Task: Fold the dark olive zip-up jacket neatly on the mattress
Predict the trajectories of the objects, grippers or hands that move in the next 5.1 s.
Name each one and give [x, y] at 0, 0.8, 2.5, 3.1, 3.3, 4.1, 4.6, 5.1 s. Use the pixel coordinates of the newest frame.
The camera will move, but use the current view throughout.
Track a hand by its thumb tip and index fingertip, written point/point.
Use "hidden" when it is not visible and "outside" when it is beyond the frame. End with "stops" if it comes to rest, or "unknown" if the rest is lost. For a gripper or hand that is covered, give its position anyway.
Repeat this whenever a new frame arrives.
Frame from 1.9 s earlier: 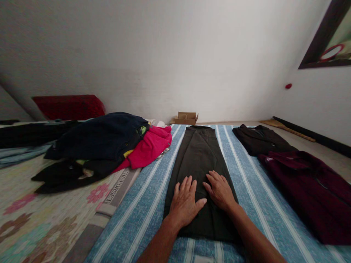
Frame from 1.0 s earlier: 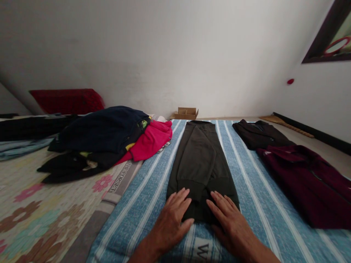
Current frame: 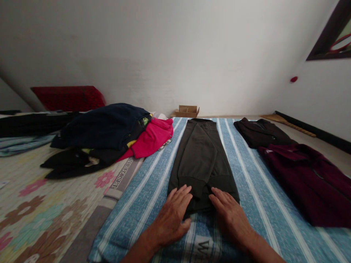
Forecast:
dark olive zip-up jacket: [202, 158] [202, 156] [206, 153] [202, 147] [202, 150] stops
left hand: [183, 221]/[193, 198] [174, 210]/[191, 190] [184, 179]/[184, 184] [195, 120]/[195, 118] [193, 125]/[192, 125] [188, 128]/[188, 126] [188, 127]/[188, 124] [188, 126]/[188, 123]
right hand: [221, 207]/[208, 198] [226, 212]/[211, 194] [243, 180]/[236, 183] [209, 125]/[208, 124] [208, 125]/[208, 128] [211, 128]/[212, 128] [212, 129]/[217, 127] [214, 128]/[216, 124]

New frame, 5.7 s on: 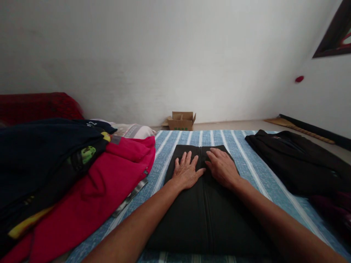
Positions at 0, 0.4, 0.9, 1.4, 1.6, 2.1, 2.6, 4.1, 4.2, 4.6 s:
dark olive zip-up jacket: [205, 188] [205, 188] [202, 186] [208, 193] [208, 196] [209, 201] [209, 200] [209, 203] stops
left hand: [204, 169]/[196, 157] [204, 169]/[196, 157] [185, 179]/[180, 165] [168, 215]/[167, 204] [166, 223]/[162, 218] [157, 233]/[154, 238] [162, 259]/[159, 253] [162, 252]/outside [162, 253]/[156, 258] [163, 257]/[166, 246]
right hand: [209, 161]/[208, 154] [203, 168]/[207, 158] [204, 200]/[208, 177] [207, 243]/[192, 217] [211, 246]/[197, 219] [214, 250]/[203, 219] [220, 247]/[217, 214] [218, 247]/[216, 218] stops

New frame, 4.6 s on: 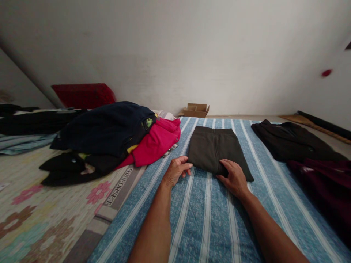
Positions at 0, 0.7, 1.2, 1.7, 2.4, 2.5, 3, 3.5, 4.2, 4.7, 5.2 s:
left hand: [192, 165]/[193, 165] [192, 167]/[192, 167] [192, 165]/[193, 165] [194, 161]/[189, 165] [192, 163]/[187, 161] [191, 163]/[187, 161] [189, 163]/[187, 162] [187, 163]/[186, 161] [217, 157]/[215, 151] unknown
right hand: [219, 174]/[219, 162] [219, 174]/[219, 162] [219, 174]/[219, 161] [219, 173]/[219, 162] [219, 174]/[218, 161] [219, 174]/[219, 161] [219, 173]/[219, 161] [219, 173]/[219, 161] [219, 173]/[216, 160] [218, 174]/[216, 161] [222, 166]/[221, 159]

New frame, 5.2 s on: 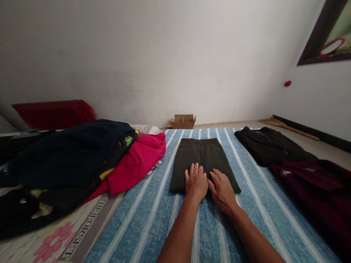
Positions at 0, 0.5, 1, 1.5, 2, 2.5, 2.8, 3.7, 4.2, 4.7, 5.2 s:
right hand: [210, 181]/[209, 173] [212, 179]/[217, 171] [215, 178]/[221, 171] [218, 177]/[224, 171] [222, 177]/[226, 171] [225, 177]/[228, 172] [225, 176]/[228, 172] [227, 176]/[228, 172] [228, 176]/[229, 173] [232, 177]/[229, 175] [220, 176]/[217, 167]

